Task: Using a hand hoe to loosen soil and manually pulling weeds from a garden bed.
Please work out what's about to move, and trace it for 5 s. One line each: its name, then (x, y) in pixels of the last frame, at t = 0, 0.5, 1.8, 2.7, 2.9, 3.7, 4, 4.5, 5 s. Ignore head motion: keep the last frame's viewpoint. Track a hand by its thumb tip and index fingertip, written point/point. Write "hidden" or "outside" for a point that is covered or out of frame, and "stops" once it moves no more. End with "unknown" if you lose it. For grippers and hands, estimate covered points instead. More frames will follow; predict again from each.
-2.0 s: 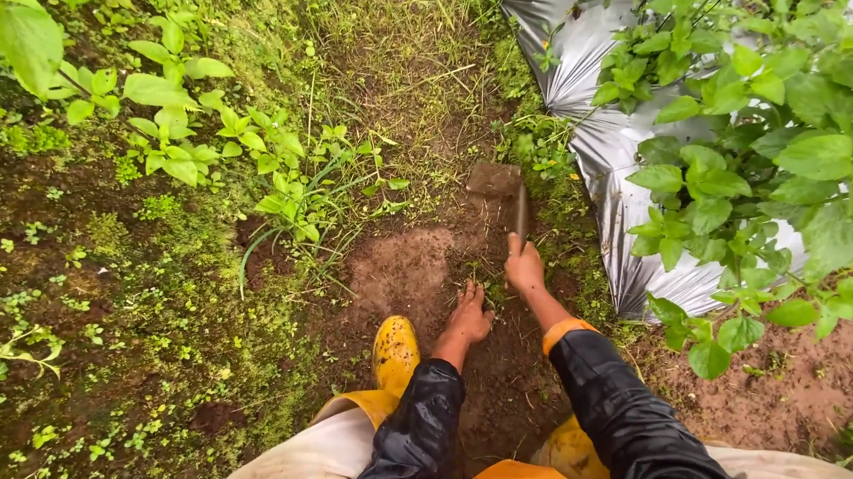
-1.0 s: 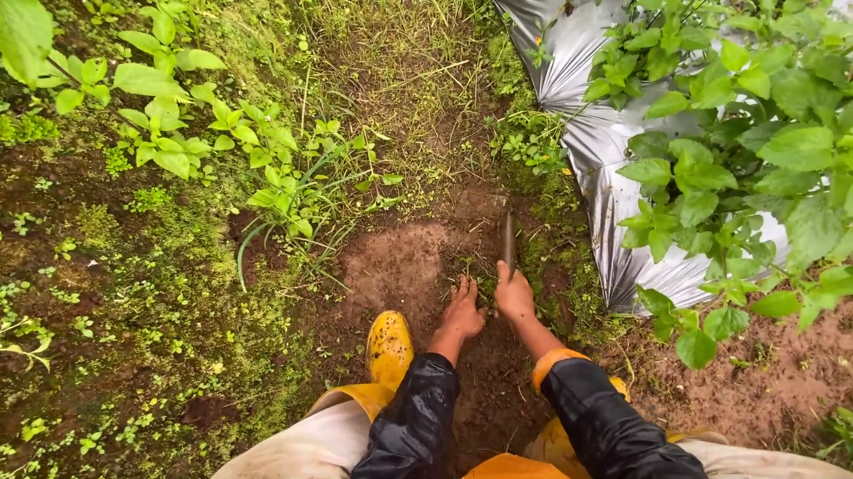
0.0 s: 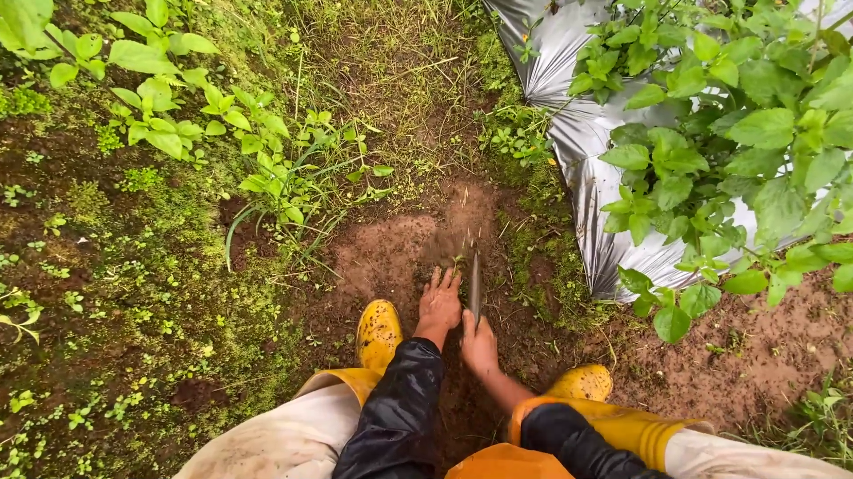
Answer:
hand hoe with wooden handle: (475, 270) (479, 203) (470, 184) (464, 186) (465, 191) (458, 201) (462, 193) stops
left hand: (452, 303)/(459, 275) (456, 297)/(451, 278) (454, 301)/(442, 280) (457, 299)/(442, 277) (457, 302)/(442, 279) (462, 305)/(442, 280) (463, 305)/(443, 280) (462, 302)/(442, 276) (471, 303)/(443, 273)
right hand: (467, 311)/(467, 333) (476, 236)/(476, 255) (463, 212)/(471, 230) (464, 223)/(466, 242) (463, 227)/(468, 247) (460, 237)/(466, 254) (461, 226)/(467, 245) stops

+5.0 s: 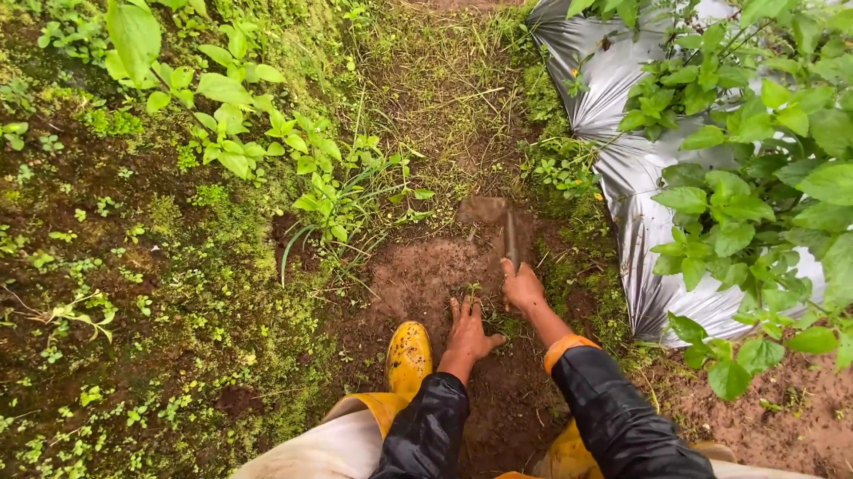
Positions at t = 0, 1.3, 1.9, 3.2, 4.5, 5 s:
hand hoe with wooden handle: (507, 228) (551, 292) (526, 335) (495, 225) (465, 226) (457, 253)
small clump of loose weeds: (488, 306) (488, 306) (496, 323) (446, 285) (427, 282) (428, 281)
left hand: (504, 339)/(476, 305) (492, 348)/(454, 299) (489, 345)/(465, 313) (434, 291)/(430, 289) (416, 295)/(414, 295) (418, 296)/(415, 295)
right hand: (503, 259)/(508, 277) (539, 336)/(539, 351) (507, 378)/(508, 391) (485, 267)/(481, 283) (453, 267)/(454, 285) (455, 316)/(462, 318)

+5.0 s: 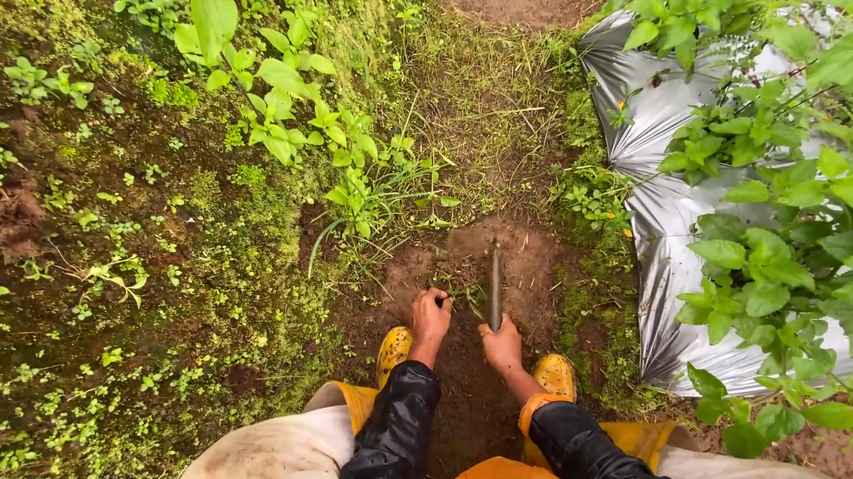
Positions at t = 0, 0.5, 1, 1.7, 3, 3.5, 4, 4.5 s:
hand hoe with wooden handle: (493, 266) (510, 257) (496, 263) (513, 241) (477, 244) (472, 291) (510, 245) (486, 241)
left hand: (448, 302)/(444, 300) (449, 304)/(446, 302) (448, 303)/(442, 300) (447, 306)/(435, 289) (451, 313)/(436, 290) (447, 301)/(437, 273) (459, 302)/(451, 281) (459, 302)/(450, 281)
right hand: (481, 328)/(488, 331) (491, 307)/(495, 310) (481, 313)/(487, 317) (488, 288)/(494, 289) (476, 302)/(480, 302) (473, 362)/(480, 350) (489, 293)/(496, 295) (477, 292)/(481, 294)

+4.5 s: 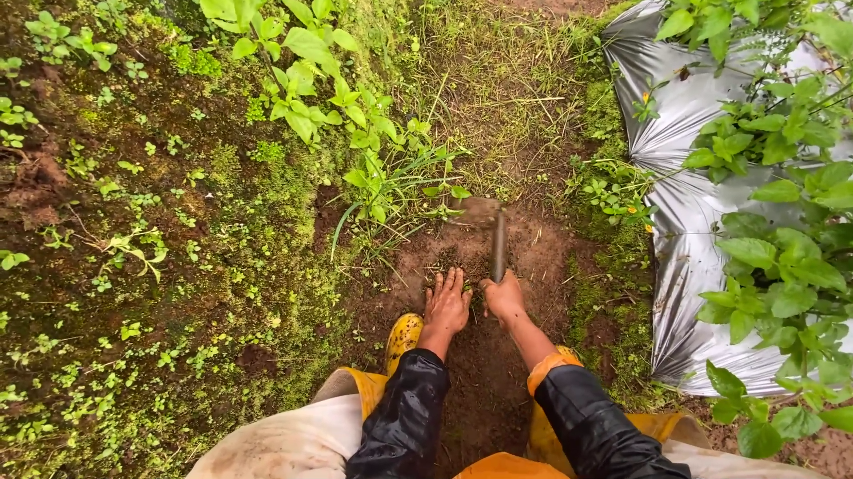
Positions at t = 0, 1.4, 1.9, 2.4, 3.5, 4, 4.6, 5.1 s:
hand hoe with wooden handle: (497, 230) (482, 218) (478, 221) (478, 222) (483, 228) (480, 225) (462, 230) (467, 239)
right hand: (486, 282)/(490, 283) (473, 269)/(480, 268) (470, 270)/(477, 270) (470, 274)/(473, 274) (470, 279)/(480, 274) (474, 275)/(482, 273) (466, 284)/(472, 281) (470, 299)/(477, 291)

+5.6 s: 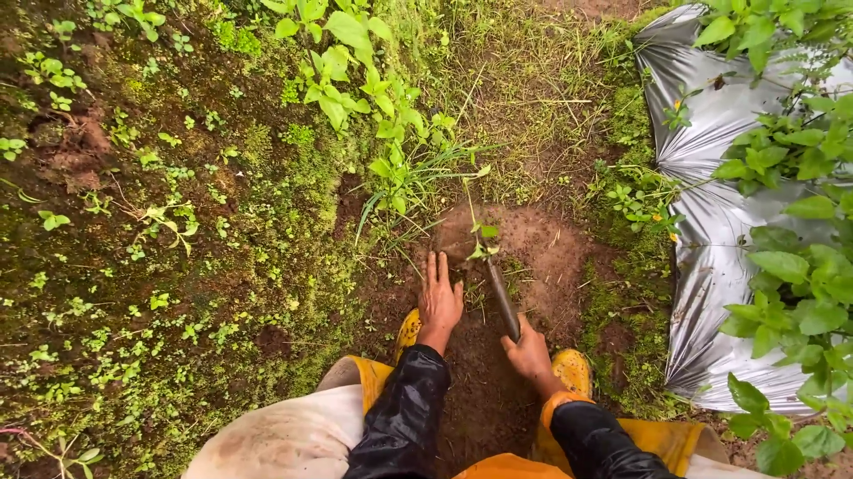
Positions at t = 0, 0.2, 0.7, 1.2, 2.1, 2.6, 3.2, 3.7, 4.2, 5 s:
hand hoe with wooden handle: (492, 273) (504, 246) (495, 214) (471, 211) (500, 219) (493, 196) (473, 213) (485, 267) (469, 223) (468, 235)
left hand: (457, 283)/(441, 254) (462, 290)/(449, 271) (466, 292)/(456, 275) (461, 296)/(453, 279) (468, 297)/(454, 277) (466, 298)/(455, 277) (467, 297)/(456, 278) (450, 280)/(442, 250) (450, 289)/(438, 267) (452, 289)/(438, 269)
right hand: (502, 340)/(506, 325) (494, 301)/(504, 294) (480, 266)/(486, 266) (475, 265)/(477, 264) (484, 274)/(494, 271) (471, 257)/(484, 251) (476, 272)/(482, 267) (491, 331)/(498, 319) (467, 276)/(473, 273) (480, 296)/(487, 285)

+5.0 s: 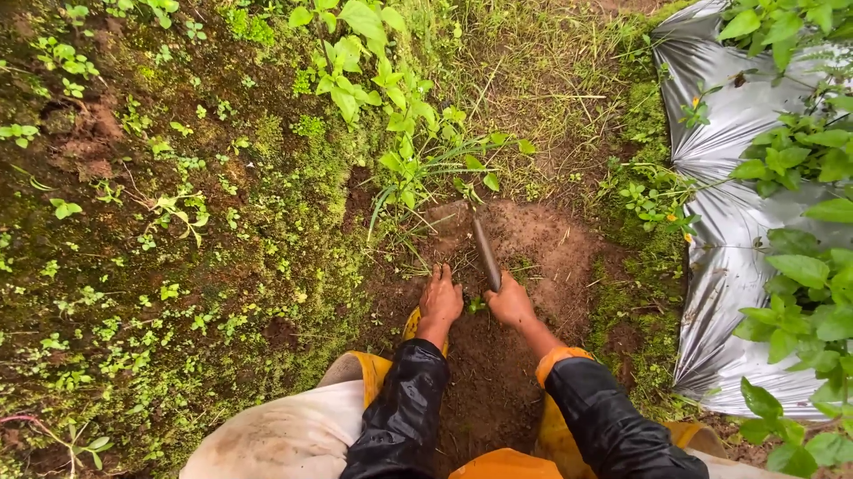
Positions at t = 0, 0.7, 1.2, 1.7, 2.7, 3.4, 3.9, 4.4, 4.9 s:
hand hoe with wooden handle: (476, 233) (499, 214) (475, 231) (478, 253) (469, 230) (444, 250) (486, 215) (466, 207) (466, 242)
tuft of long-bladed grass: (401, 184) (401, 184) (401, 184) (402, 209) (380, 235) (388, 241) (404, 250) (399, 243) (399, 245)
left hand: (458, 287)/(445, 267) (463, 284)/(450, 267) (461, 285)/(449, 267) (434, 272)/(433, 266) (390, 244)/(391, 252) (396, 255)/(401, 264) (419, 267)/(421, 278) (417, 263)/(418, 272) (413, 263)/(412, 266)
right hand: (488, 295)/(494, 284) (484, 274)/(495, 266) (480, 281)/(487, 279) (498, 318)/(499, 307) (460, 295)/(462, 295) (449, 315)/(449, 315) (469, 269)/(474, 269) (452, 260)/(457, 260) (459, 310)/(466, 304)

